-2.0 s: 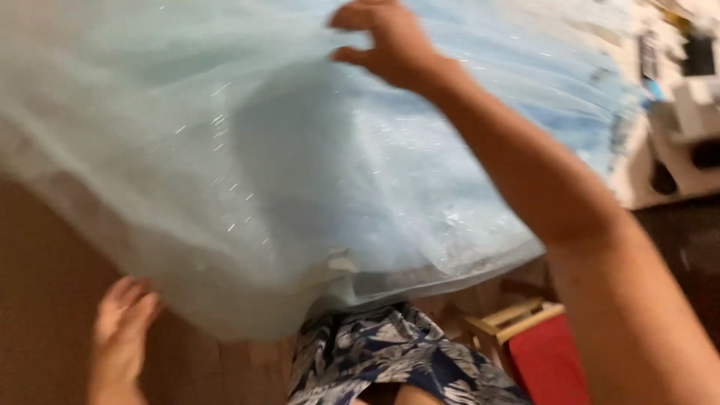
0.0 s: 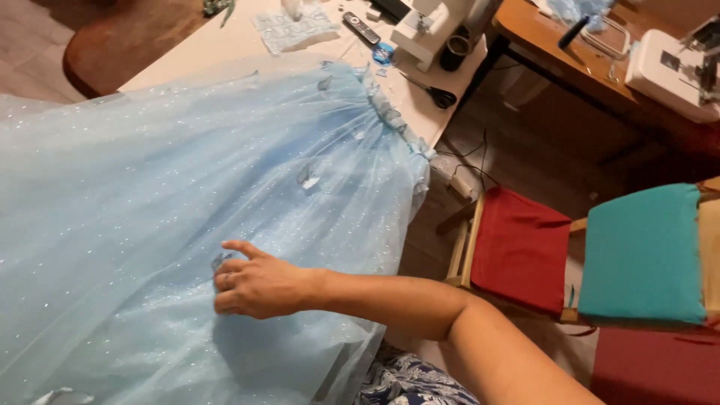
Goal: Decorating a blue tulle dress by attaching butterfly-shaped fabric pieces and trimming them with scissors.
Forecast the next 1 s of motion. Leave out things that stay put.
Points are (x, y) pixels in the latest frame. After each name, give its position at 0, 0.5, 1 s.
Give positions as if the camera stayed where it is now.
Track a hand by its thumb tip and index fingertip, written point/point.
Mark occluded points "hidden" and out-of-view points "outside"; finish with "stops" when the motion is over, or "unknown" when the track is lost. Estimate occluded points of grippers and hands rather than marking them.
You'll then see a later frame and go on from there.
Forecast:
blue tulle dress: (191, 231) (205, 225) hidden
right hand: (223, 313)/(215, 303) (167, 243)/(166, 216) (412, 88)/(409, 94)

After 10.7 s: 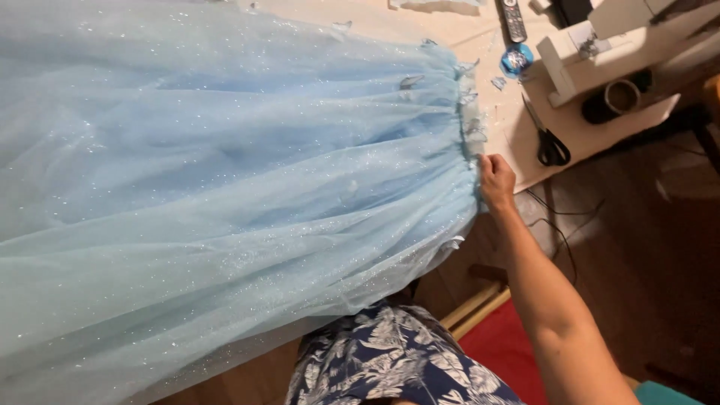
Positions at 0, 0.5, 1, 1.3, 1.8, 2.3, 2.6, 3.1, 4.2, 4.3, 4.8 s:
blue tulle dress: (231, 174) (225, 190) (252, 149) (281, 136) (287, 150) (342, 149) (352, 153) (374, 145) (355, 147) (356, 146) (371, 140)
right hand: (481, 155)/(480, 160) (485, 163)/(491, 180) (470, 171)/(472, 169) (477, 167)/(481, 164) (469, 121)/(463, 127) (495, 150)/(476, 166) (485, 176)/(490, 191) (498, 179)/(493, 191) (491, 174)/(483, 184) (488, 171)/(484, 182) (499, 168)/(503, 179)

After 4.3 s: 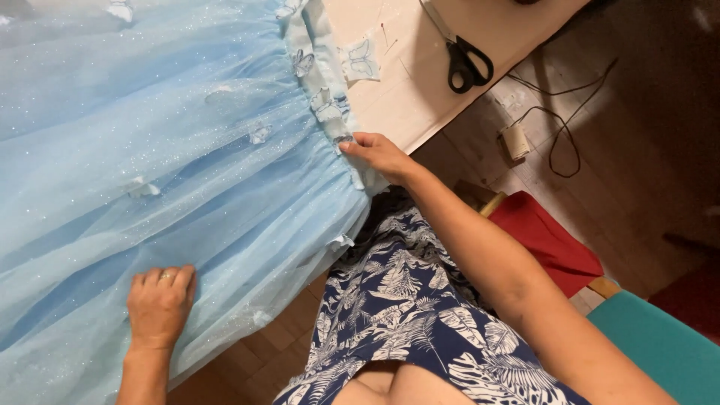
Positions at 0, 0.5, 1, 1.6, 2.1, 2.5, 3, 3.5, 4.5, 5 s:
blue tulle dress: (141, 186) (140, 183) (144, 183) (138, 176) (120, 182) (117, 174) (129, 191) (116, 220) (127, 210) (114, 223)
left hand: (193, 272)/(186, 271) (179, 310)/(189, 304) (117, 298)/(109, 270) (245, 311)/(222, 297) (208, 305)/(193, 307) (197, 303)/(191, 301) (142, 320)/(138, 297) (186, 313)/(198, 303) (219, 271)/(214, 255) (224, 279)/(221, 272)
right hand: (341, 144)/(346, 154) (348, 140)/(360, 151) (338, 145)/(348, 155) (372, 192)/(360, 164) (373, 190)/(359, 177) (380, 189)/(375, 183) (380, 189)/(375, 184) (383, 196)/(371, 165) (375, 172)/(377, 162) (473, 178)/(478, 189)

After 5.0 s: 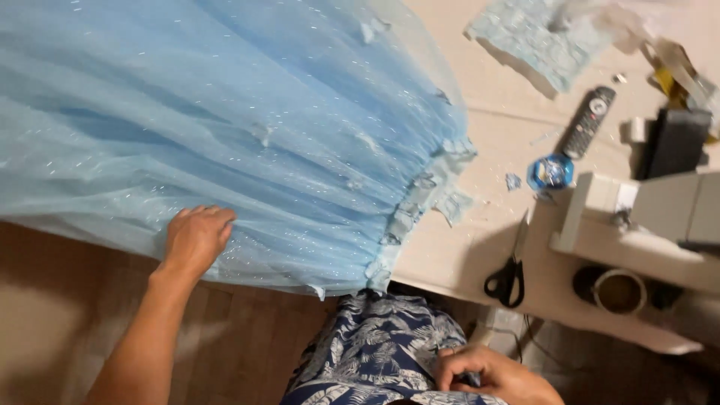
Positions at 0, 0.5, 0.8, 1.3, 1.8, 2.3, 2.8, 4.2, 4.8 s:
blue tulle dress: (214, 129) (206, 125) (215, 112) (223, 90) (227, 96) (227, 101) (232, 103) (203, 115) (208, 99)
left hand: (224, 230)/(228, 224) (237, 162)/(229, 163) (249, 124)/(256, 108) (240, 116)/(248, 85) (228, 93)/(242, 73) (290, 39)/(284, 41) (296, 31)/(302, 11) (211, 74)/(213, 68) (157, 52)/(159, 63)
right hand: (437, 385)/(432, 391) (408, 249)/(405, 236) (324, 167)/(338, 116) (322, 106)/(332, 77) (364, 78)/(361, 55) (387, 58)/(387, 53) (399, 44)/(400, 36) (333, 71)/(331, 80) (343, 56)/(339, 65)

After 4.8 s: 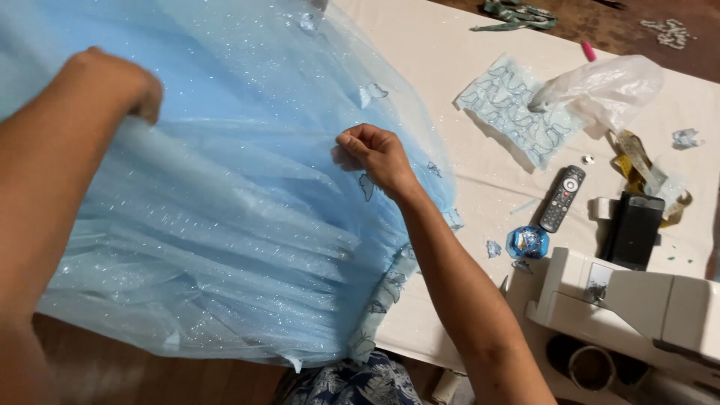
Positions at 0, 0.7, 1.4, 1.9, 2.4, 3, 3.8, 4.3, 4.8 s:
blue tulle dress: (191, 169) (183, 168) (216, 163) (216, 183) (207, 210) (206, 209) (189, 197) (206, 184) (217, 182)
left hand: (135, 104)/(135, 114) outside (271, 153)/(267, 114) (245, 133)/(268, 99) unknown
right hand: (343, 135)/(337, 142) (335, 144)/(330, 153) (401, 174)/(404, 168) (399, 211)/(399, 206) (440, 311)/(441, 307) (364, 366)/(364, 367) (372, 335)/(373, 329) (372, 334)/(371, 312) (375, 343)/(377, 328)

